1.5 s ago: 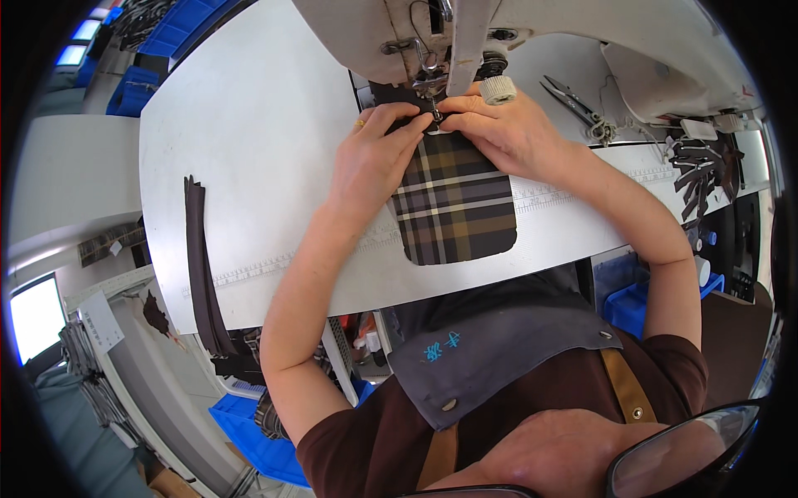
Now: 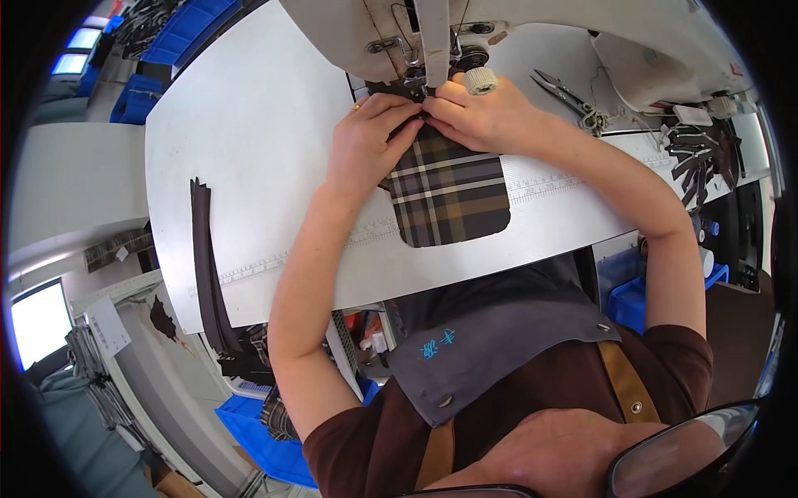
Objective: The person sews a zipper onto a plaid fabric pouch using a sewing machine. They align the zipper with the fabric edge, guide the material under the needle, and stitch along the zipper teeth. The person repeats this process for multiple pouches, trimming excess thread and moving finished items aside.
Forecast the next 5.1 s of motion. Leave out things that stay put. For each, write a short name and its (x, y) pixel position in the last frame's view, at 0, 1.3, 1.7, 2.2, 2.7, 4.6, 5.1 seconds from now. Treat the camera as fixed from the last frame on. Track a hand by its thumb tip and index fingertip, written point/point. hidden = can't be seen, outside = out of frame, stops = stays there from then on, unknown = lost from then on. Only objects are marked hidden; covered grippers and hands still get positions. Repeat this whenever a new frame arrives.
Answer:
plaid fabric pouch: (446, 177) (436, 160) (439, 158) (447, 174) (444, 162) (442, 152) (444, 149)
left hand: (415, 120)/(417, 105) (405, 104)/(403, 99) (410, 109)/(410, 103) (404, 125)/(418, 113) (396, 109)/(414, 99) stops
right hand: (436, 118)/(433, 107) (460, 219)/(440, 202) (466, 216)/(446, 199) (458, 125)/(436, 112) (458, 114)/(434, 101) unknown

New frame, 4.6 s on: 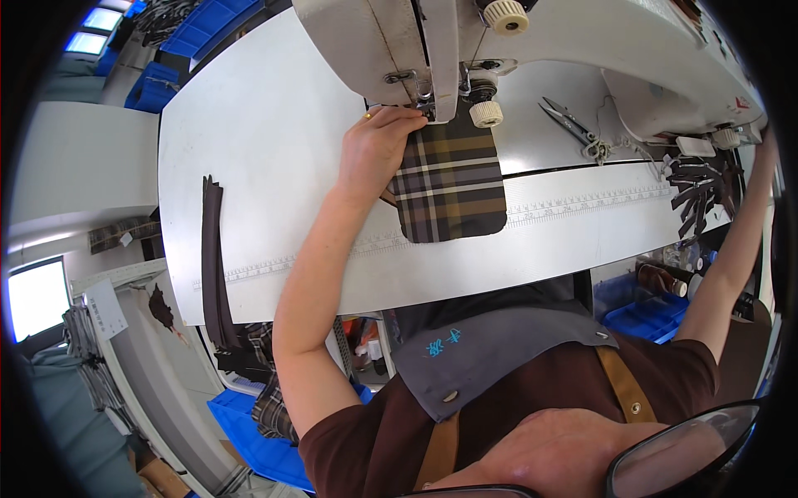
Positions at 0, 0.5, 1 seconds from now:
left hand: (406, 123)/(422, 117) (408, 120)/(424, 113) (392, 121)/(405, 111)

